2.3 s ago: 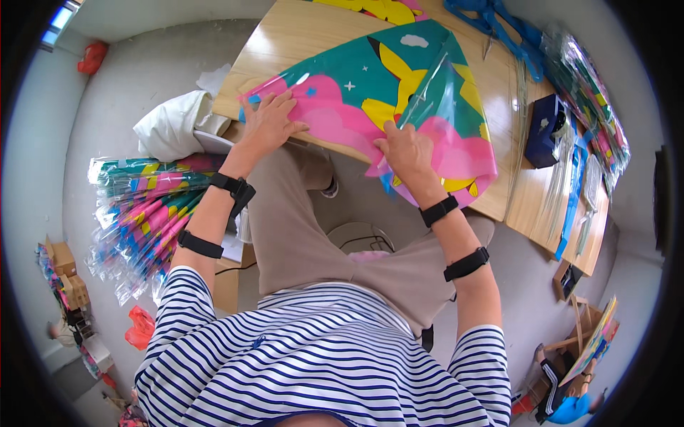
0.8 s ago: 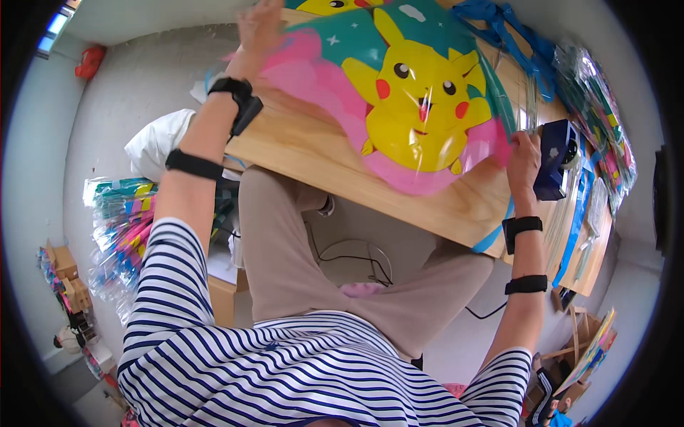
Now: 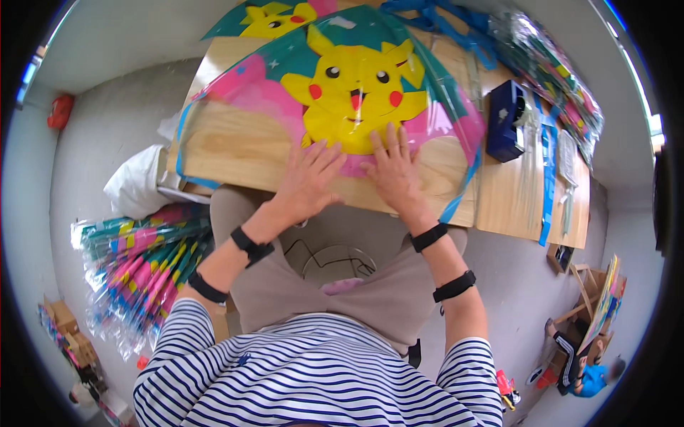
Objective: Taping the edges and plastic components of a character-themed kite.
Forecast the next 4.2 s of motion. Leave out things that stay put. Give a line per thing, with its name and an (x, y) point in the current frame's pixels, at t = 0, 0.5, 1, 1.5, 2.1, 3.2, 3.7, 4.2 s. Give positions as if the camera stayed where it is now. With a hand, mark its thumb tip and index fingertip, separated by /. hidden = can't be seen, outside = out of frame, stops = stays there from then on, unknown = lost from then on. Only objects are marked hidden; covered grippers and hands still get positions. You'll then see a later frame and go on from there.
blue ribbon strip: hidden hidden (541, 199) (537, 217) (568, 173) (326, 238) (325, 231) (328, 238)
blue ribbon strip: hidden hidden hidden hidden hidden (538, 189) (535, 210) (565, 176)
left hand: (337, 195)/(341, 154) (332, 206)/(344, 168) (323, 204)/(339, 166) (319, 202)/(338, 165) (320, 204)/(336, 162) (345, 226)/(345, 225) (344, 228)/(345, 228) (343, 231)/(343, 231)
right hand: (365, 164)/(378, 132) (397, 174)/(404, 154) (537, 233)/(534, 241) (542, 229)/(538, 234) (554, 172)/(548, 171) (533, 226)/(543, 225) (530, 228)/(537, 231) (592, 146)/(592, 144)

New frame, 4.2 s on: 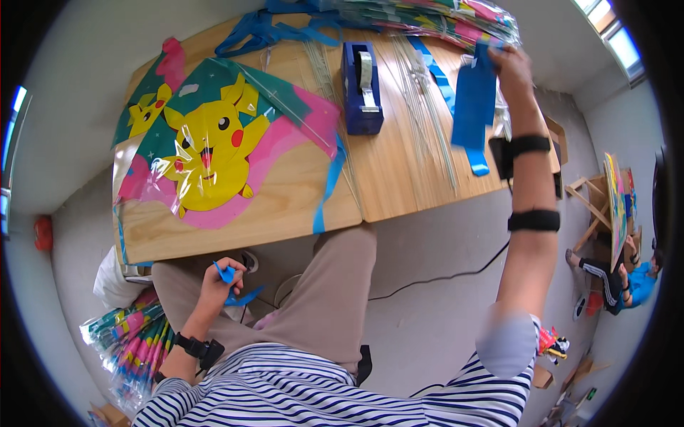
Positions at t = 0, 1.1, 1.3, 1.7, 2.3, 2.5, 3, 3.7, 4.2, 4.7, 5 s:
blue ribbon strip: (230, 283) (249, 258) (200, 264) (191, 267) (231, 267) (222, 275) (195, 295) (198, 288) (240, 279) (216, 246) (227, 229)
blue ribbon strip: (473, 101) (302, 244) hidden hidden hidden hidden hidden hidden hidden hidden hidden
left hand: (240, 273)/(242, 272) (243, 243)/(246, 246) (204, 258)/(212, 253) (206, 295)/(200, 277) (210, 309)/(213, 304) (171, 300)/(171, 295) (178, 297)/(176, 285) (183, 290)/(177, 274) (220, 285)/(212, 271) (205, 242)/(197, 233) (227, 253)/(218, 234)
right hand: (488, 48)/(489, 46) (302, 217)/(302, 220) (237, 282)/(244, 282) (198, 280)/(204, 282) (329, 146)/(327, 130) (350, 218)/(356, 222) (211, 295)/(209, 288) (205, 290)/(205, 283) (218, 257)/(218, 254) (223, 263)/(222, 268) (232, 256)/(229, 256)

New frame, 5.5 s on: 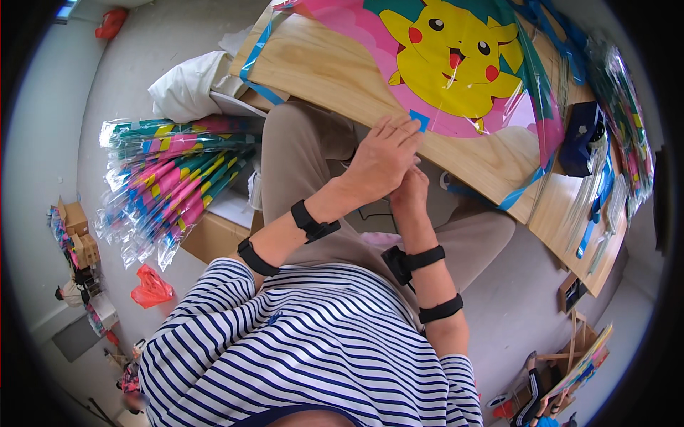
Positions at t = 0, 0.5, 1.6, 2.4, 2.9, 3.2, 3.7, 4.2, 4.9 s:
right hand: (401, 156)/(394, 154) (409, 155)/(399, 151) (592, 168)/(591, 171) (584, 166)/(582, 165) (581, 184)/(565, 179) (579, 172)/(572, 170) (571, 169)/(568, 167) (565, 170)/(564, 172) (432, 111)/(433, 105)

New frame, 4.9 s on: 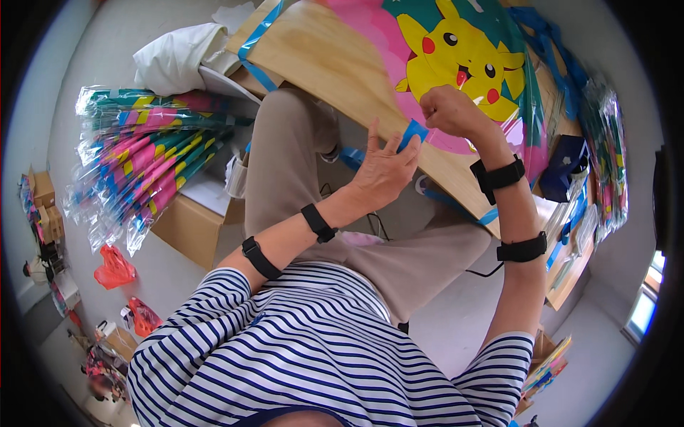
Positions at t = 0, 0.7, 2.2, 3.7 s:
right hand: (430, 122)/(432, 116) (422, 118)/(426, 113) (555, 167)/(557, 176) (555, 195)/(546, 192)

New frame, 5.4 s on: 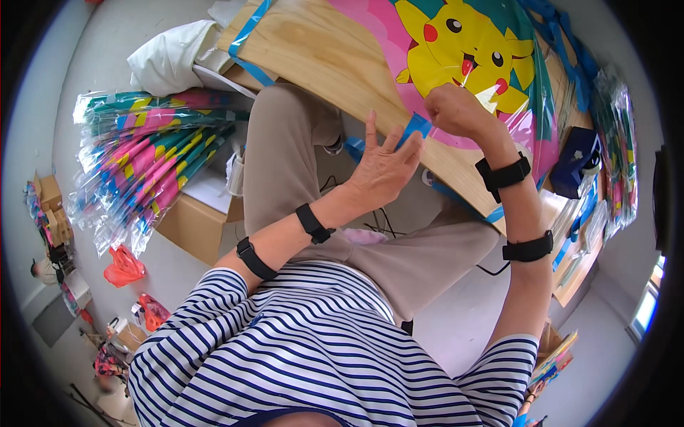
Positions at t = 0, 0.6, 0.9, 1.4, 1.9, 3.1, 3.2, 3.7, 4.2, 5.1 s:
blue ribbon strip: hidden hidden hidden hidden hidden (566, 237) (566, 234) (575, 213) (585, 218) (563, 218)
left hand: (404, 173)/(419, 143) (403, 175)/(419, 146) (404, 175)/(420, 145) (405, 171)/(421, 142) (403, 167)/(421, 138) (381, 90)/(385, 66) (380, 93)/(385, 68) (363, 122)/(366, 104) (373, 125)/(378, 108) (496, 228)/(498, 235)
right hand: (439, 113)/(435, 113) (438, 113)/(438, 110) (434, 115)/(442, 105) (434, 117)/(448, 114) (419, 112)/(434, 111) (542, 247)/(540, 252) (548, 245)/(544, 250) (569, 221)/(567, 229) (589, 234)/(588, 235) (540, 257)/(538, 241)

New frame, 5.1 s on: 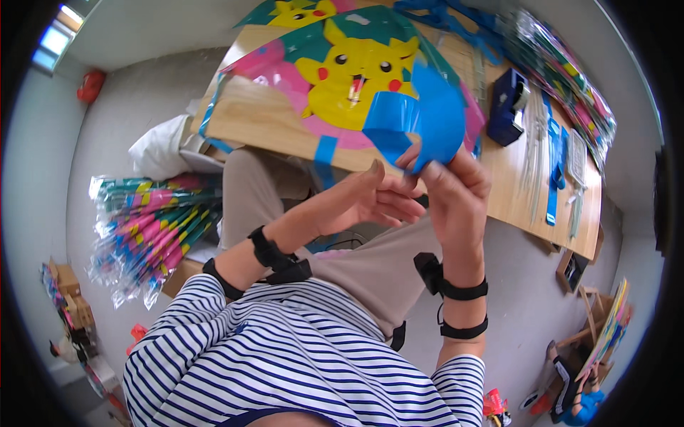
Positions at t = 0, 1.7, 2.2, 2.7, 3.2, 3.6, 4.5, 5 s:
blue ribbon strip: (422, 120) (336, 187) (331, 197) (344, 176) (339, 194) (427, 202) (358, 170) (364, 154)
left hand: (388, 172)/(416, 188) (331, 198)/(324, 214) (313, 164)/(331, 171) (342, 191)/(337, 186) (334, 182)/(330, 174) (310, 212)/(318, 205) (349, 175)/(345, 166) (360, 189)/(359, 164)
right hand: (428, 165)/(416, 155) (350, 216)/(348, 211) (338, 233)/(348, 237) (354, 195)/(353, 182) (348, 194)/(351, 193) (558, 220)/(558, 196) (350, 188)/(353, 195) (354, 200)/(352, 198)

